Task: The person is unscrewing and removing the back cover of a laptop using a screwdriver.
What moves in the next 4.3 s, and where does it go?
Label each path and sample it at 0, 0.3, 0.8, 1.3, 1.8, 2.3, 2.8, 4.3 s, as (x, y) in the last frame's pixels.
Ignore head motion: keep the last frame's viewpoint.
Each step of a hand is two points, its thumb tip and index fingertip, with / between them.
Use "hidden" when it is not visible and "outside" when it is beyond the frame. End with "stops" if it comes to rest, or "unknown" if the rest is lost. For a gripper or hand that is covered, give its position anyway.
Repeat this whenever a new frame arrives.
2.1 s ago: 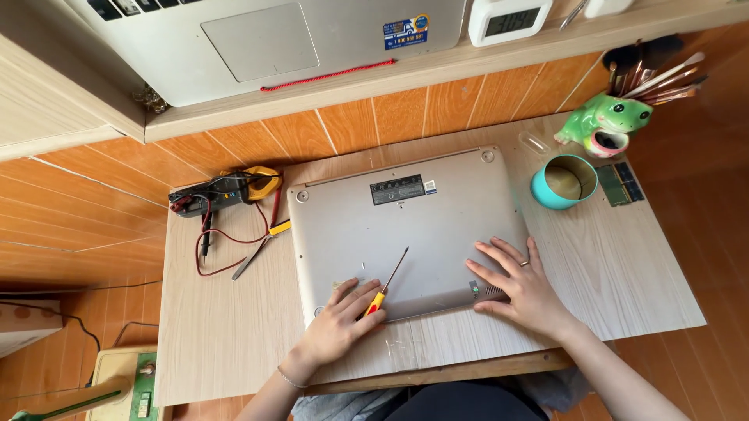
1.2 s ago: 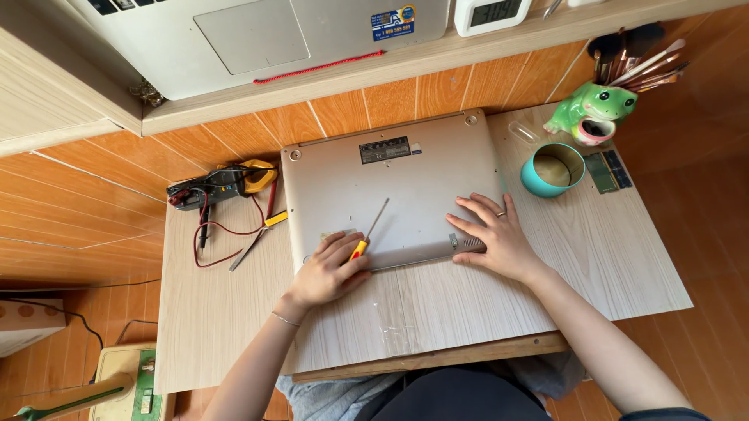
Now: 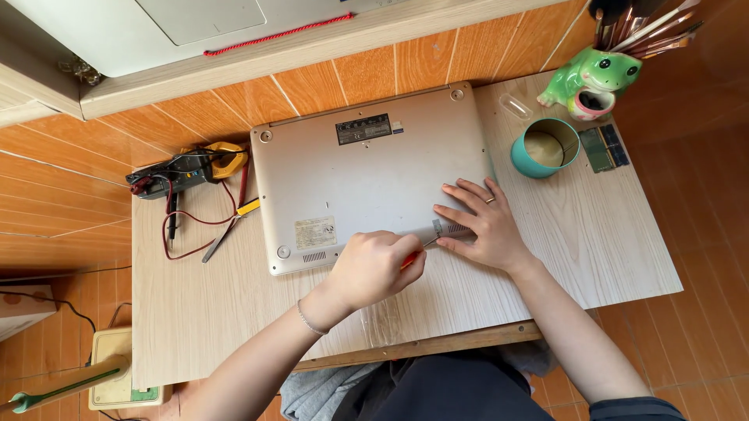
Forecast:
left hand: (420, 252)/(409, 255) (419, 252)/(408, 256) (453, 246)/(450, 244) (444, 243)/(443, 246) (461, 240)/(460, 228) (464, 245)/(461, 238) (466, 244)/(464, 238) (426, 252)/(422, 249)
right hand: (437, 246)/(437, 212) (437, 245)/(437, 212) (448, 234)/(440, 209) (447, 237)/(437, 210) (450, 232)/(437, 212) (449, 237)/(438, 211) stops

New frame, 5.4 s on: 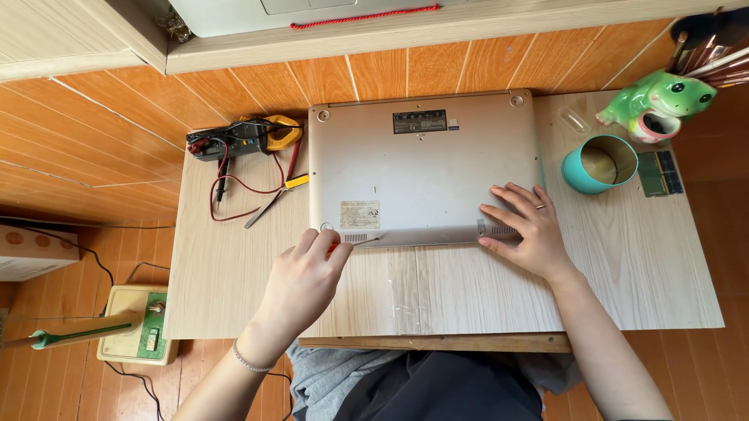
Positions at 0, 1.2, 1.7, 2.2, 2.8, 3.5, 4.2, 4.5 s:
yellow and red screwdriver: (342, 247) (359, 248) (346, 257) (346, 259) (359, 249) stops
left hand: (329, 261)/(339, 251) (351, 265)/(355, 262) (338, 275)/(349, 261) (341, 276)/(349, 265) (345, 274)/(348, 267) stops
right hand: (479, 244)/(482, 212) (482, 242)/(483, 211) (386, 239)/(389, 238) stops

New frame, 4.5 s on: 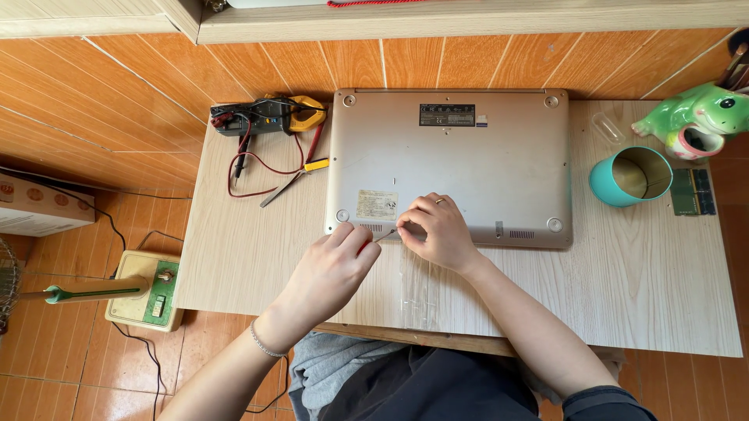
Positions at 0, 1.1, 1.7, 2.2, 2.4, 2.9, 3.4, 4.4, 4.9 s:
yellow and red screwdriver: (376, 241) (355, 259) (350, 262) (353, 260) (353, 260) (326, 257) (334, 254) (358, 252) (363, 246)
left hand: (362, 260)/(362, 257) (352, 272)/(352, 265) (347, 273)/(346, 268) (350, 273)/(350, 266) (351, 274)/(350, 266) (324, 270)/(321, 262) (331, 266)/(328, 260) (356, 265)/(353, 259) (374, 252)/(377, 240)

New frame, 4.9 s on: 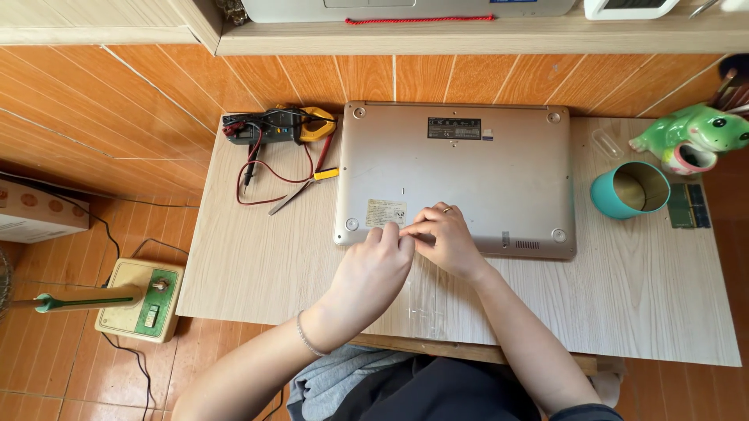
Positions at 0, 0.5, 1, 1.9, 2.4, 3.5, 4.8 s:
yellow and red screwdriver: (379, 252) (384, 246) (374, 251) (378, 250) (371, 253) (373, 250) (365, 265)
left hand: (390, 259)/(394, 247) (375, 258)/(373, 250) (372, 258)/(368, 251) (374, 260)/(372, 251) (369, 261)/(365, 254) (370, 259)/(366, 252) (365, 270)/(359, 264)

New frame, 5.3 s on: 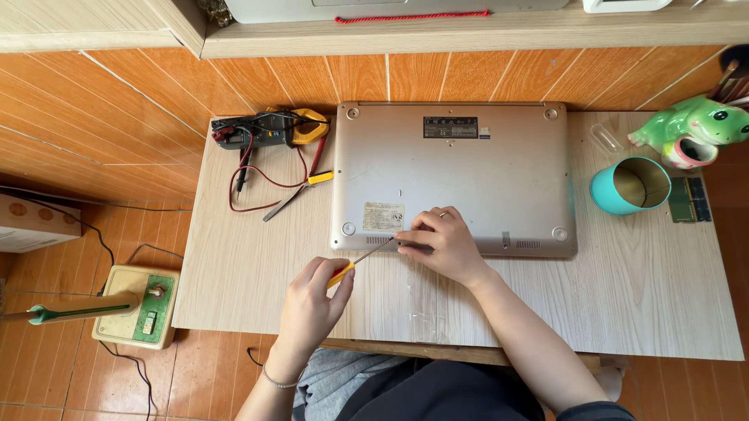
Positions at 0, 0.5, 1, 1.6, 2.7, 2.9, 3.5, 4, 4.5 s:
silver laptop with labeled back cover: (452, 179) (452, 179) (452, 179) (447, 186) (460, 200) (462, 190) stops
yellow and red screwdriver: (350, 267) (355, 270) (324, 256) (317, 230) (329, 263) (301, 282) (311, 275) (345, 245) (336, 248)
left hand: (351, 273)/(345, 265) (355, 276)/(350, 268) (324, 262)/(320, 256) (321, 240)/(320, 233) (329, 272)/(325, 266) (300, 293)/(293, 272) (295, 290)/(299, 276) (324, 252)/(322, 248) (313, 255)/(314, 252)
right hand: (401, 252)/(399, 241) (398, 252)/(400, 241) (573, 199)/(576, 194) (534, 242)/(567, 217) (517, 279)/(561, 248) (425, 311)/(444, 257) (392, 329)/(392, 254) (396, 319)/(390, 244) (393, 306)/(393, 242)

